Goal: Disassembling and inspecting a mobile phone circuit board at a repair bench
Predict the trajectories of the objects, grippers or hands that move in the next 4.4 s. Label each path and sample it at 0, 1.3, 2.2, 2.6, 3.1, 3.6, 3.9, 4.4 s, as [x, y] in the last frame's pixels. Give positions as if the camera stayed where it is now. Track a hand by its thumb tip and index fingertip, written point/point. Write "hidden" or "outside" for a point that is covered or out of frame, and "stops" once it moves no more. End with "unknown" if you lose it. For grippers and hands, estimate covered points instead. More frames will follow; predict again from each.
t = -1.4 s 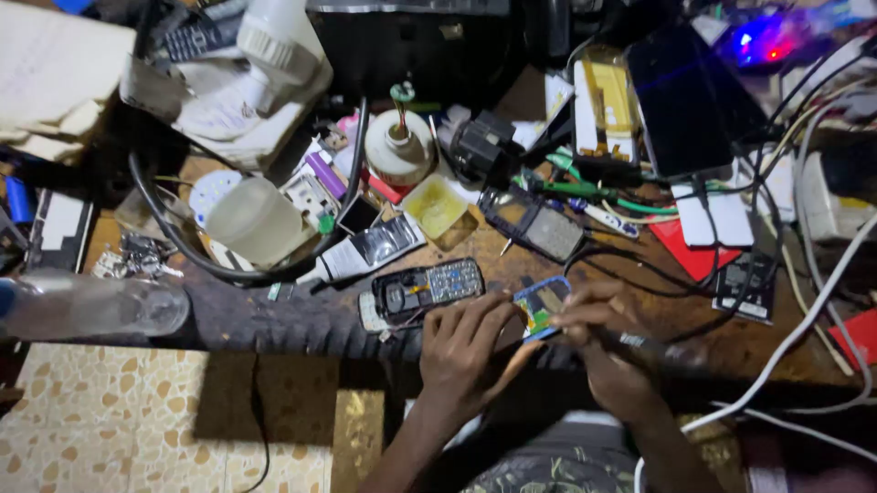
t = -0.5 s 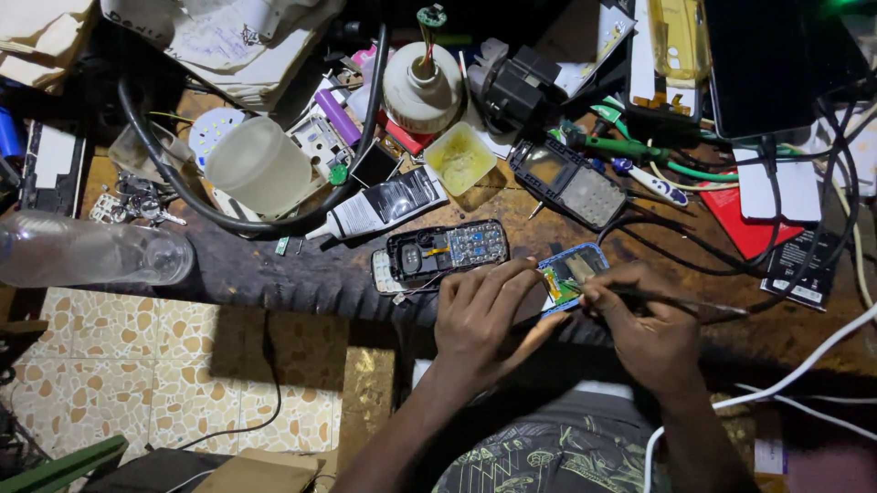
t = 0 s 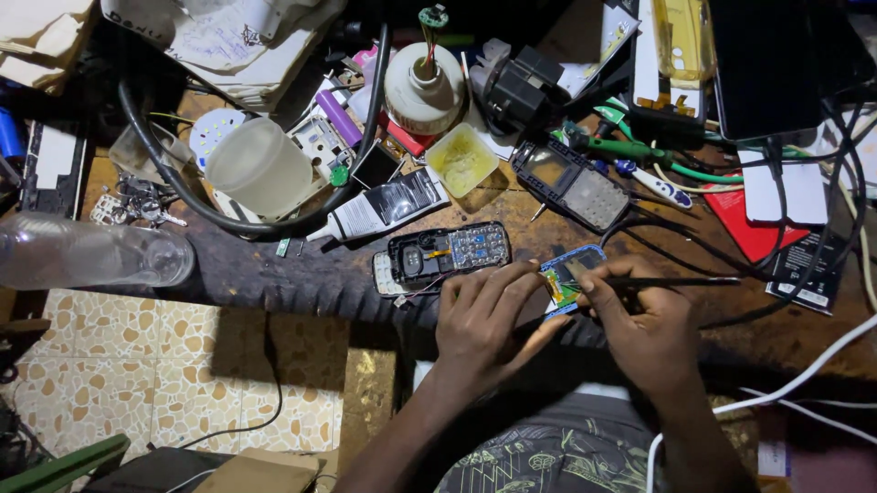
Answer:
blue keypad phone: [562, 283] [601, 316] [601, 332] [644, 333] [622, 332] [610, 307] [614, 310] [621, 317]
long black tweezers: [658, 282] [766, 320] [691, 236] [735, 258] stops
left hand: [563, 314]/[542, 279] [555, 309]/[621, 315] [575, 344]/[596, 318] [652, 383]/[618, 305] [590, 319]/[620, 306] [578, 310]/[602, 281] [584, 317]/[605, 291] [622, 322]/[622, 274]
right hand: [585, 273]/[590, 276] [703, 292]/[696, 278] [666, 259]/[703, 242] [693, 333]/[649, 269] [656, 301]/[637, 271] [592, 373]/[614, 322] [636, 354]/[623, 328] [649, 308]/[653, 258]

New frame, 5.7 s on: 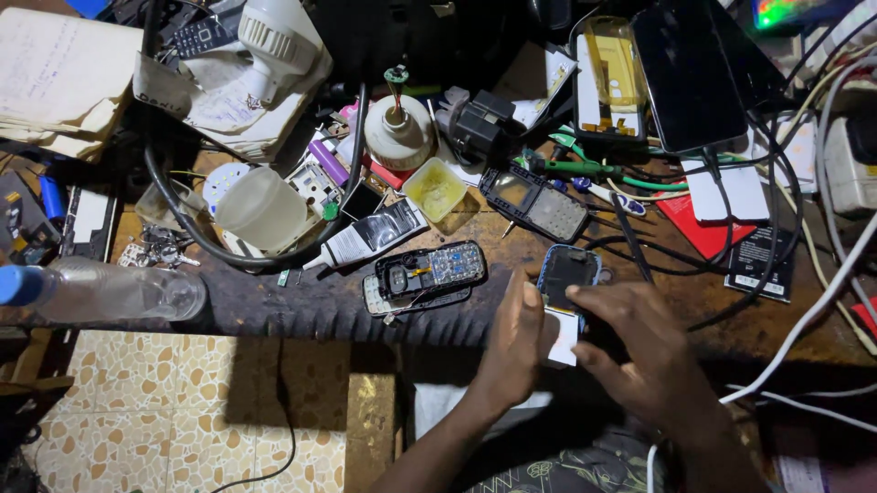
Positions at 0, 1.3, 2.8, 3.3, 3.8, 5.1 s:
blue keypad phone: [565, 301] [577, 311] [583, 239] [570, 234] [554, 254] [537, 246]
left hand: [531, 293]/[562, 287] [567, 299]/[577, 282] [603, 252]/[568, 172] [581, 241]/[558, 167] [541, 229]/[591, 193] [527, 221]/[560, 201]
right hand: [580, 346]/[575, 298] [591, 281]/[593, 261] unknown

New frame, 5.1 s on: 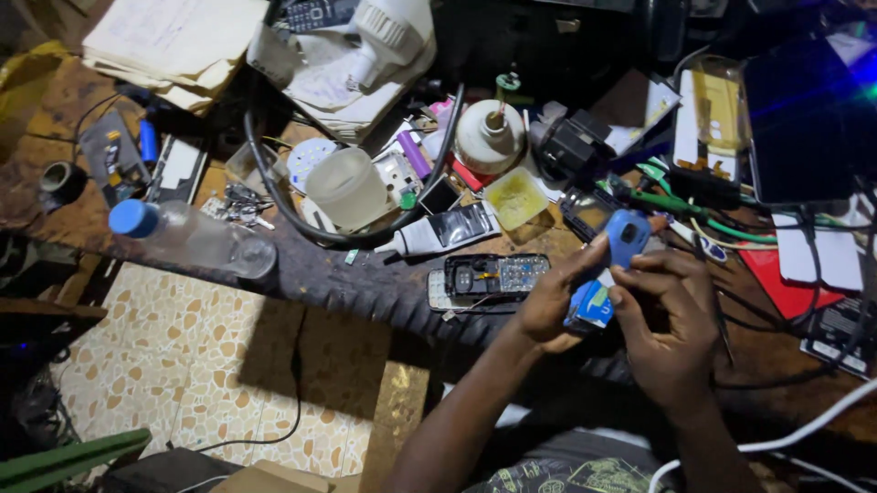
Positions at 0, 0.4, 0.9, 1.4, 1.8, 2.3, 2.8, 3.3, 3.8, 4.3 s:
blue keypad phone: [610, 270] [605, 263] [602, 262] [607, 258] [608, 263] [637, 241] [621, 259] [630, 267] [628, 269] [633, 276]
blue phone battery: [593, 304] [609, 295] [654, 265] [600, 285] [594, 294] hidden hidden hidden hidden hidden
left hand: [606, 243]/[641, 230] [600, 233]/[641, 228] [600, 227]/[638, 231] [607, 203]/[657, 215] [610, 209]/[656, 218] [644, 240]/[627, 178] [623, 283]/[622, 248] [636, 276]/[633, 264] [634, 274]/[631, 267] [602, 276]/[635, 261]
right hand: [618, 286]/[622, 271] [633, 287]/[652, 266] [671, 255]/[653, 242] [624, 268]/[621, 257] [613, 282]/[616, 261] [616, 333]/[628, 282] [652, 303]/[630, 273] [634, 297]/[620, 259] [633, 296]/[619, 257] [637, 302]/[624, 276]

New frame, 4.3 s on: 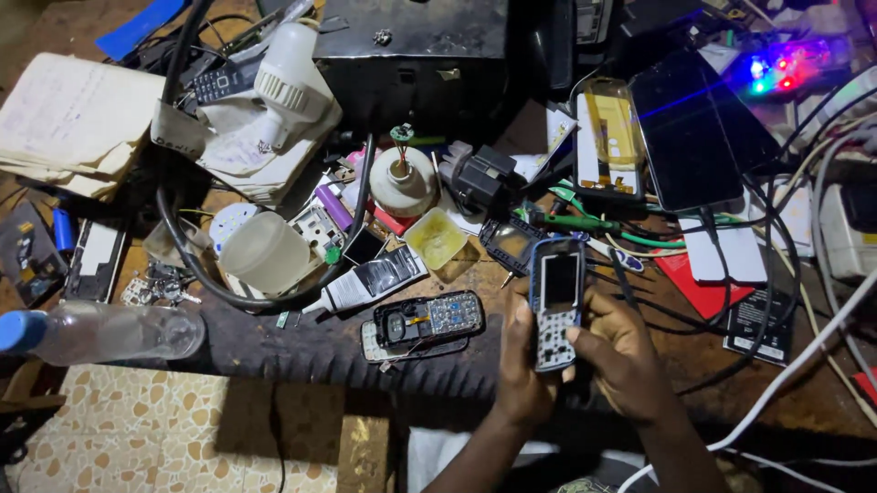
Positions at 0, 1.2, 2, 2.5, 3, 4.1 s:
blue keypad phone: [556, 304] [537, 312] stops
left hand: [523, 310]/[555, 290] [504, 307]/[556, 295] [506, 306]/[554, 292] stops
right hand: [565, 329]/[552, 302] [551, 335]/[537, 322] stops

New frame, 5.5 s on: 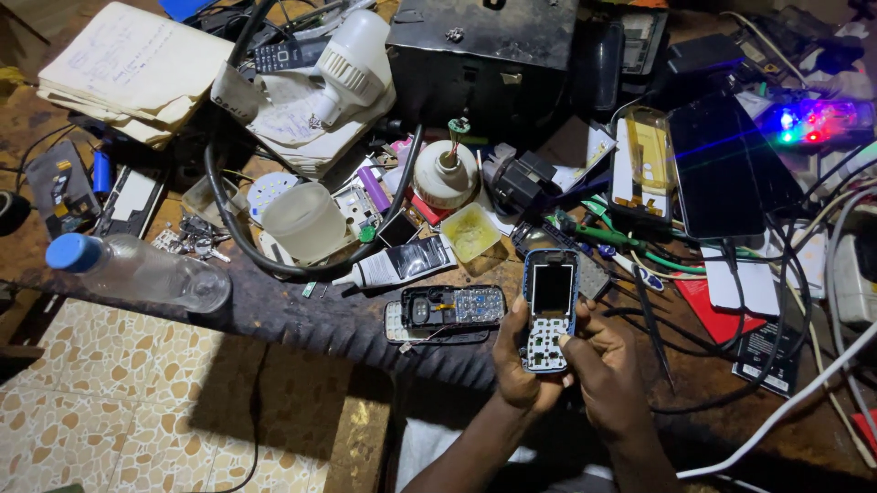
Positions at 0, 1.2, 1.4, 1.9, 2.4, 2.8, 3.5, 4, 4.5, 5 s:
blue keypad phone: [550, 311] [551, 310] [552, 310] [554, 310] [554, 309] [553, 309] [588, 300] [575, 296] [570, 297] [568, 299]
left hand: [537, 303]/[568, 297] [539, 304]/[564, 296] [540, 306]/[566, 298] [542, 304]/[563, 297] [545, 302]/[563, 295] [548, 306]/[566, 300] [424, 314]/[453, 312] [152, 106]/[122, 128] [161, 110]/[123, 126] [151, 106]/[108, 117]
right hand: [561, 335]/[549, 330] [563, 333]/[550, 324] [563, 333]/[550, 321] [565, 333]/[553, 324] [564, 330]/[548, 318] [565, 334]/[551, 326] [603, 323]/[583, 301] [593, 310]/[576, 311] [589, 308]/[575, 310] [591, 308]/[578, 317]

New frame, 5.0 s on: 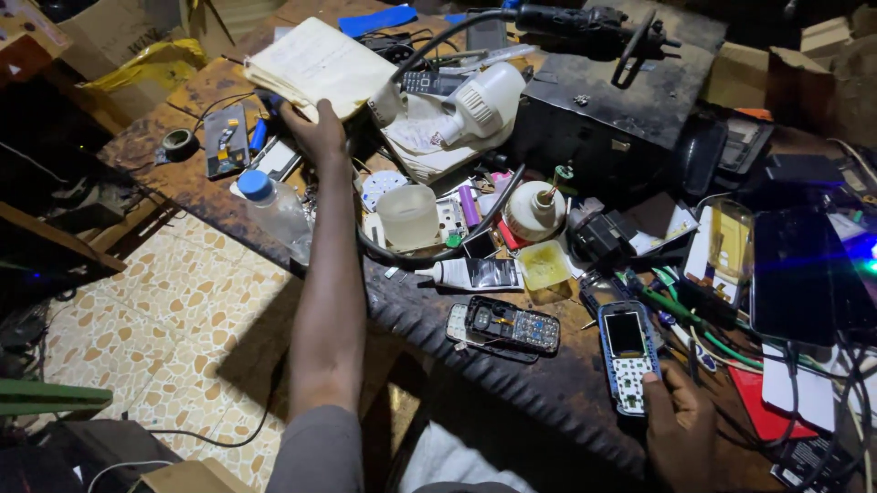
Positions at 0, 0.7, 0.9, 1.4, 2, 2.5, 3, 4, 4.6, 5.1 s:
blue keypad phone: [629, 357] [631, 360] [629, 361] [604, 359] [611, 361] stops
worn handwritten notebook: [321, 70] [328, 36] [384, 72] [454, 206] [504, 240] [513, 248] [519, 252] [519, 255] [513, 253] [503, 251]
left hand: [321, 99]/[285, 100] [311, 75]/[263, 62] [362, 125]/[313, 89] [428, 242]/[413, 215] [454, 300]/[430, 262] [464, 303]/[451, 278] [469, 302]/[459, 277] [462, 303]/[444, 265] [459, 294]/[444, 256] [451, 295]/[427, 251]
right hand: [650, 372]/[634, 378] [652, 374]/[636, 380] [650, 375]/[634, 378] [638, 377]/[638, 351] [508, 358]/[502, 299] [506, 348]/[503, 291] [536, 351]/[536, 297] [577, 349]/[582, 295] [594, 354]/[597, 297] [601, 347]/[612, 296]

